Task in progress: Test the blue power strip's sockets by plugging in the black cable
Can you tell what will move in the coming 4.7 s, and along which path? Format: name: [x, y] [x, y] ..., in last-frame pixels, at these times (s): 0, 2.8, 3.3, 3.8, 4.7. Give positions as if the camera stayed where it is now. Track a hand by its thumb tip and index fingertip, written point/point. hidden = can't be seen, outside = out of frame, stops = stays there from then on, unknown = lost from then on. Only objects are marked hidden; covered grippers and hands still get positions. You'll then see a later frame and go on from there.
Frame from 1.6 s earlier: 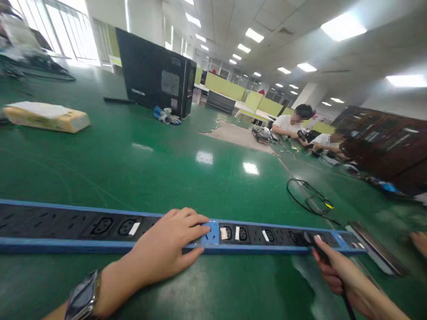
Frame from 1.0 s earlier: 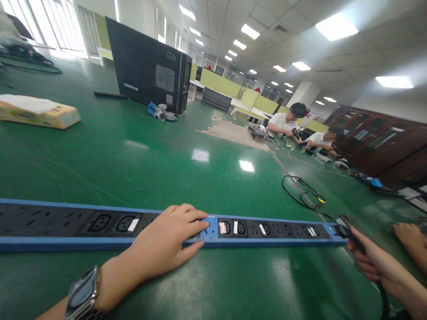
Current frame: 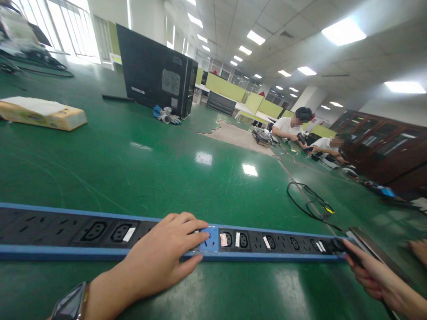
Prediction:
black power cable with plug: [340, 245] [320, 231] [329, 229] [309, 225] [272, 217]
left hand: [198, 254]/[212, 240] [195, 236]/[200, 204] [195, 234]/[199, 203] [196, 234]/[199, 204] [196, 234]/[190, 206]
right hand: [343, 240]/[352, 263] [322, 226]/[323, 244] [336, 221]/[340, 237] unknown

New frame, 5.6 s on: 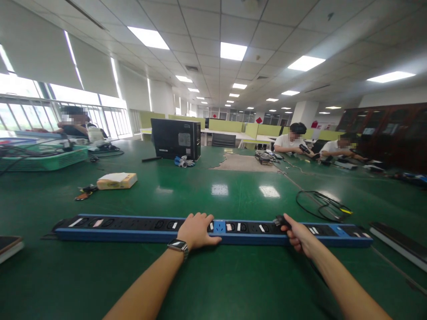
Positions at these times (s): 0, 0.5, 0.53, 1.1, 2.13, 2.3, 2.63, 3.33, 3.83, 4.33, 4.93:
black power cable with plug: [282, 221] [273, 227] [272, 226] [260, 224] [256, 223] [253, 223] [290, 208] [257, 217] [254, 217] stops
left hand: [222, 240]/[214, 223] [222, 240]/[214, 222] [222, 240]/[214, 221] [223, 240]/[215, 219] [221, 233]/[213, 214] stops
right hand: [285, 215]/[284, 229] [275, 219]/[280, 236] [273, 218]/[277, 236] [263, 216]/[269, 230] [255, 216]/[262, 233] [256, 214]/[260, 232] [294, 198]/[292, 217] [255, 207]/[259, 217] [255, 209]/[259, 214] [250, 211]/[255, 212] [251, 212]/[256, 214]

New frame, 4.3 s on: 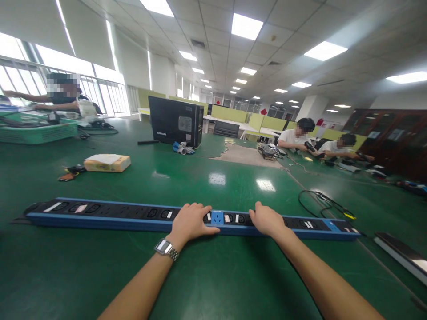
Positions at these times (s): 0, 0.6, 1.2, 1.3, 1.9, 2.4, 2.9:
black power cable with plug: [253, 216] [254, 218] [253, 219] [252, 219] [252, 220] [253, 220] [232, 210]
right hand: [251, 210]/[256, 212] [253, 212]/[258, 214] [252, 212]/[257, 216] [252, 212]/[256, 216] [252, 213]/[256, 218] [252, 213]/[256, 220] [230, 202]/[233, 210]

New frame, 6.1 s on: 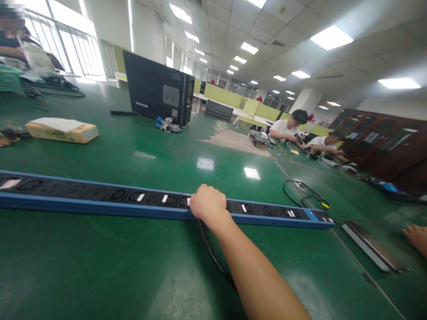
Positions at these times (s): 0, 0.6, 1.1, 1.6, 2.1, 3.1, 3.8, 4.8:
black power cable with plug: [201, 221] [198, 202] [207, 179] [158, 157] [125, 155] [130, 186] [136, 189] [143, 194]
right hand: [195, 198]/[201, 195] [196, 198]/[200, 198] [195, 172]/[203, 177] [179, 261]/[185, 239] [262, 209]/[270, 229] [228, 224]/[235, 235] [228, 224]/[235, 234] [229, 229]/[236, 241]

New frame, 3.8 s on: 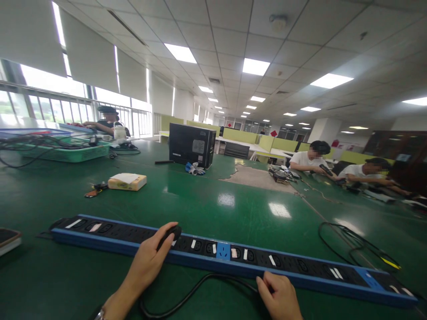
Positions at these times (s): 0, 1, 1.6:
black power cable with plug: [174, 232] [179, 237] [184, 235]
left hand: [172, 235]/[176, 224] [184, 236]/[182, 237] [187, 235]/[183, 235]
right hand: [258, 279]/[268, 295] [260, 287]/[271, 306] [260, 286]/[269, 304]

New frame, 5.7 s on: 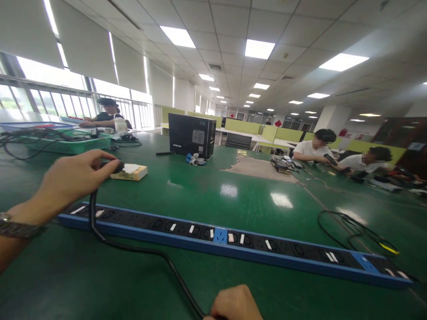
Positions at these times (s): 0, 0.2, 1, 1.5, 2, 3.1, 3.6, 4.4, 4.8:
black power cable with plug: [116, 166] [156, 196] [217, 228] [217, 244] [216, 255] [218, 223] [271, 222] [203, 218] [239, 233]
left hand: [120, 168]/[115, 165] [160, 190]/[160, 191] [222, 229]/[223, 230] [225, 229]/[224, 229] [225, 231]/[224, 231] [208, 230]/[212, 225] [209, 229]/[212, 223] [216, 231]/[227, 240] [249, 317]/outside

